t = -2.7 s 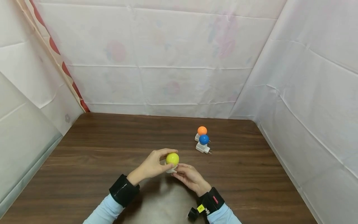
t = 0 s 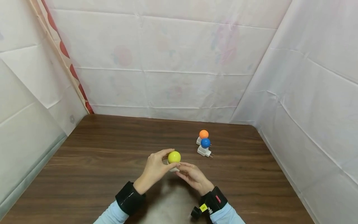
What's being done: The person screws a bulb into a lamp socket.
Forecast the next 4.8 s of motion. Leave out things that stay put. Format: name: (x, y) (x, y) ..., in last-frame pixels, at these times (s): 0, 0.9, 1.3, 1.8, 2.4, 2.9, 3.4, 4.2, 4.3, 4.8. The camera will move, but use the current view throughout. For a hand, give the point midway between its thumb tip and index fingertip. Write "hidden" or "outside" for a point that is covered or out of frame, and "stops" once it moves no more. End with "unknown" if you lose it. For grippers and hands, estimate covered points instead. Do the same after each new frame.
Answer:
yellow round light bulb: (175, 157) (173, 153) (174, 146) (174, 146) (175, 147) (175, 146) (175, 148) stops
white plug-in lamp socket: (174, 169) (173, 163) (174, 157) (174, 157) (175, 157) (175, 157) (174, 159) stops
left hand: (171, 158) (170, 154) (173, 147) (173, 145) (174, 147) (173, 145) (173, 148) stops
right hand: (171, 165) (171, 160) (172, 153) (173, 153) (174, 153) (173, 154) stops

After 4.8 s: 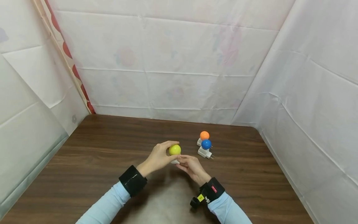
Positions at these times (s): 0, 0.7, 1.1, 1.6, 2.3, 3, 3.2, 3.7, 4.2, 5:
left hand: (174, 151) (175, 153) (174, 150) (174, 152) (174, 154) (173, 151) (175, 154) (174, 155) (174, 154) (175, 158)
right hand: (172, 157) (172, 160) (173, 159) (172, 160) (171, 162) (172, 160) (172, 161) (171, 163) (172, 163) (170, 166)

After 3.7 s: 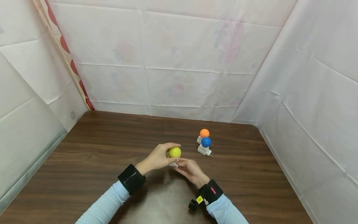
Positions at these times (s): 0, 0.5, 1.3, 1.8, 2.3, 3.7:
yellow round light bulb: (175, 153) (175, 153) (176, 155) (176, 156) (179, 157) (203, 153)
white plug-in lamp socket: (173, 164) (174, 164) (174, 167) (172, 169) hidden (201, 162)
left hand: (174, 153) (174, 152) (175, 156) (175, 157) (178, 158) (174, 166)
right hand: (171, 161) (171, 160) (170, 164) (169, 166) (172, 165) (196, 161)

